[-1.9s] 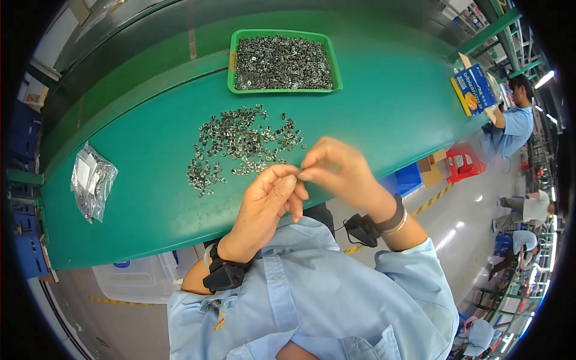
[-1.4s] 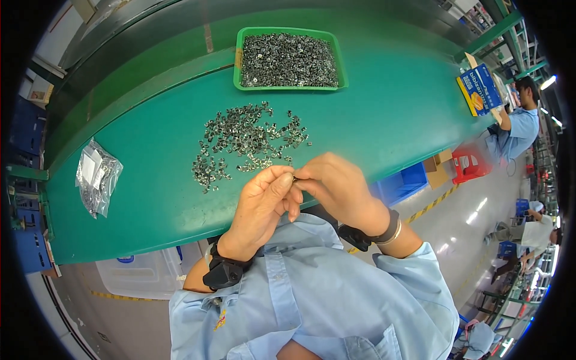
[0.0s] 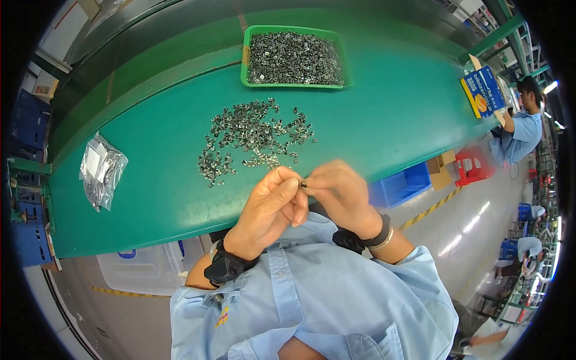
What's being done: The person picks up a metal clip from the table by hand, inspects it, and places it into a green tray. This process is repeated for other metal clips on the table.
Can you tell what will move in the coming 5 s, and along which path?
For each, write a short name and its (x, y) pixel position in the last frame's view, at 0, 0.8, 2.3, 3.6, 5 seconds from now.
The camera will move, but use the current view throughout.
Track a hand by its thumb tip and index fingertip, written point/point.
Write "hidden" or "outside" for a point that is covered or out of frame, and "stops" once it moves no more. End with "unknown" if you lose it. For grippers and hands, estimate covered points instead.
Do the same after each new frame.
small metal clip: hidden hidden (303, 142) (306, 192) hidden
left hand: (290, 177)/(297, 184) (292, 177)/(298, 185) (287, 162)/(297, 160) (297, 187)/(300, 190) (278, 170)/(290, 167)
right hand: (307, 189)/(311, 182) (308, 191)/(311, 187) (313, 147)/(311, 139) (310, 196)/(312, 188) (317, 62)/(317, 58)

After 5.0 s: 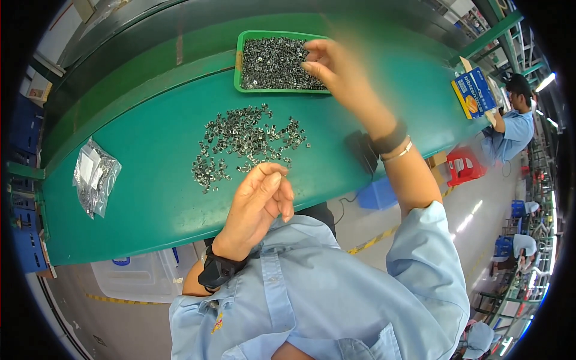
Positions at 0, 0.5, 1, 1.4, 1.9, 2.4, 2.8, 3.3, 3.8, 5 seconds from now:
small metal clip: hidden (305, 132) (298, 171) (291, 182) (292, 182) (293, 188) (296, 189) (297, 192) (306, 71) hidden
left hand: (273, 175)/(285, 172) (280, 181)/(289, 177) (286, 174)/(296, 171) (279, 177)/(290, 182) (279, 177)/(289, 182) (282, 183)/(288, 187) (283, 184)/(290, 187) (285, 186)/(292, 187) (270, 178)/(281, 176) (280, 173)/(294, 178)
right hand: (310, 68)/(310, 64) (314, 135)/(308, 129) (304, 175)/(306, 166) (296, 190)/(298, 180) (298, 186)/(298, 178) (296, 194)/(300, 184) (299, 194)/(302, 185) (299, 197)/(302, 191) (310, 75)/(310, 76) (300, 184)/(301, 173)

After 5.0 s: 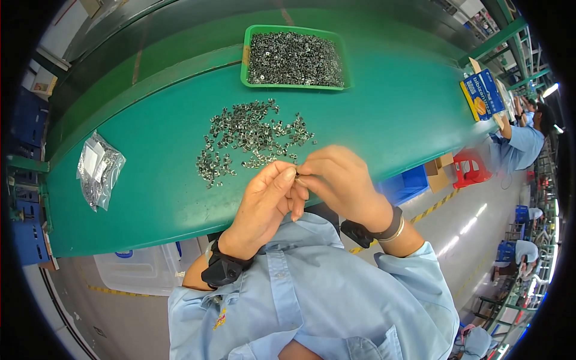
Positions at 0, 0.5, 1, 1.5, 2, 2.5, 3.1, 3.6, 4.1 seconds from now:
small metal clip: (297, 173) (296, 176) (295, 175) (297, 178) (303, 186) (305, 188) (306, 188) (306, 179) hidden
left hand: (285, 169)/(299, 174) (284, 172)/(297, 180) (284, 170)/(295, 180) (286, 174)/(295, 179) (290, 182)/(297, 187) (291, 180)/(300, 187) (297, 183)/(300, 189) (296, 178)/(303, 179) (281, 173)/(291, 168)
right hand: (305, 181)/(307, 170) (304, 184)/(307, 173) (304, 182)/(304, 174) (302, 182)/(304, 174) (305, 191)/(309, 182) (310, 191)/(314, 184) (308, 191)/(311, 187) (309, 183)/(312, 179) (309, 68)/(306, 59)

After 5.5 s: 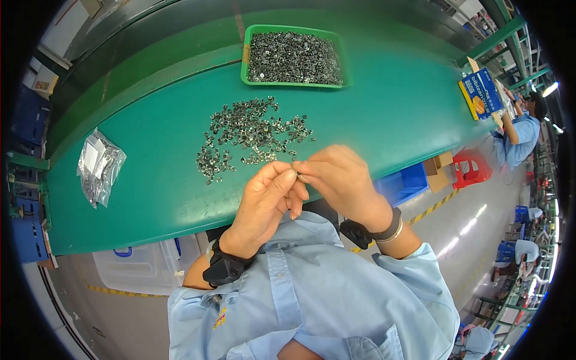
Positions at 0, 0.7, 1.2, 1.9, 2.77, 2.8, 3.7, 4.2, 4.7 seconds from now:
small metal clip: (298, 173) (304, 172) (306, 182) (309, 189) (308, 175) (310, 169) hidden hidden hidden
small metal clip: hidden hidden hidden hidden hidden hidden (312, 133) (305, 173) (302, 180)
left hand: (287, 171)/(298, 175) (292, 170)/(301, 169) (296, 178)/(301, 181) (295, 181)/(304, 185) (295, 169)/(303, 175) (293, 168)/(301, 173) (282, 168)/(293, 169) (293, 169)/(304, 172) (294, 175)/(302, 181)
right hand: (307, 177)/(301, 164) (307, 178)/(311, 169) (308, 188)/(314, 178) (313, 191)/(317, 186) (313, 176)/(317, 172) (316, 166)/(319, 162) (321, 135)/(318, 130) (311, 179)/(314, 168) (310, 187)/(311, 178)

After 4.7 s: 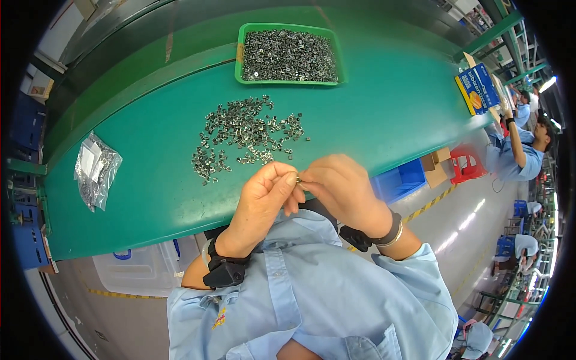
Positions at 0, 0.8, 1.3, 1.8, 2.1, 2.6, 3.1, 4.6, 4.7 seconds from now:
small metal clip: (298, 179) (299, 181) (300, 180) (297, 185) (299, 181) (310, 145) hidden hidden hidden
left hand: (290, 174)/(299, 180) (289, 176)/(295, 181) (288, 173)/(295, 177) (285, 178)/(290, 184) (287, 174)/(292, 182) (282, 170)/(292, 172) (266, 170)/(276, 166) (288, 175)/(296, 177) (287, 176)/(295, 178)
right hand: (307, 186)/(308, 177) (304, 188)/(306, 179) (305, 185)/(307, 178) (300, 190)/(303, 184) (300, 186)/(305, 180) (314, 137)/(316, 133) (309, 107)/(307, 99) (304, 183)/(306, 176) (304, 185)/(306, 177)

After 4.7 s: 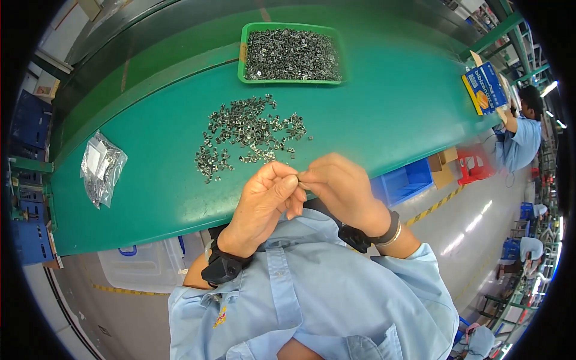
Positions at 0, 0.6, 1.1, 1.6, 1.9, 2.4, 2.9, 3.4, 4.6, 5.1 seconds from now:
small metal clip: (310, 138) (310, 138) (310, 138) (310, 138) (310, 138) (309, 139) (308, 153) (287, 170) (293, 171) (303, 177)
left hand: (288, 175)/(296, 178) (289, 179)/(295, 182) (285, 177)/(292, 176) outside/(92, 328) unknown
right hand: (305, 185)/(306, 177) (306, 188)/(308, 182) (302, 180)/(305, 175) (320, 72)/(321, 66) (325, 138)/(324, 128) (320, 141)/(318, 132) (312, 160)/(312, 152) (296, 174)/(295, 163) (300, 177)/(302, 170) (306, 181)/(309, 173)

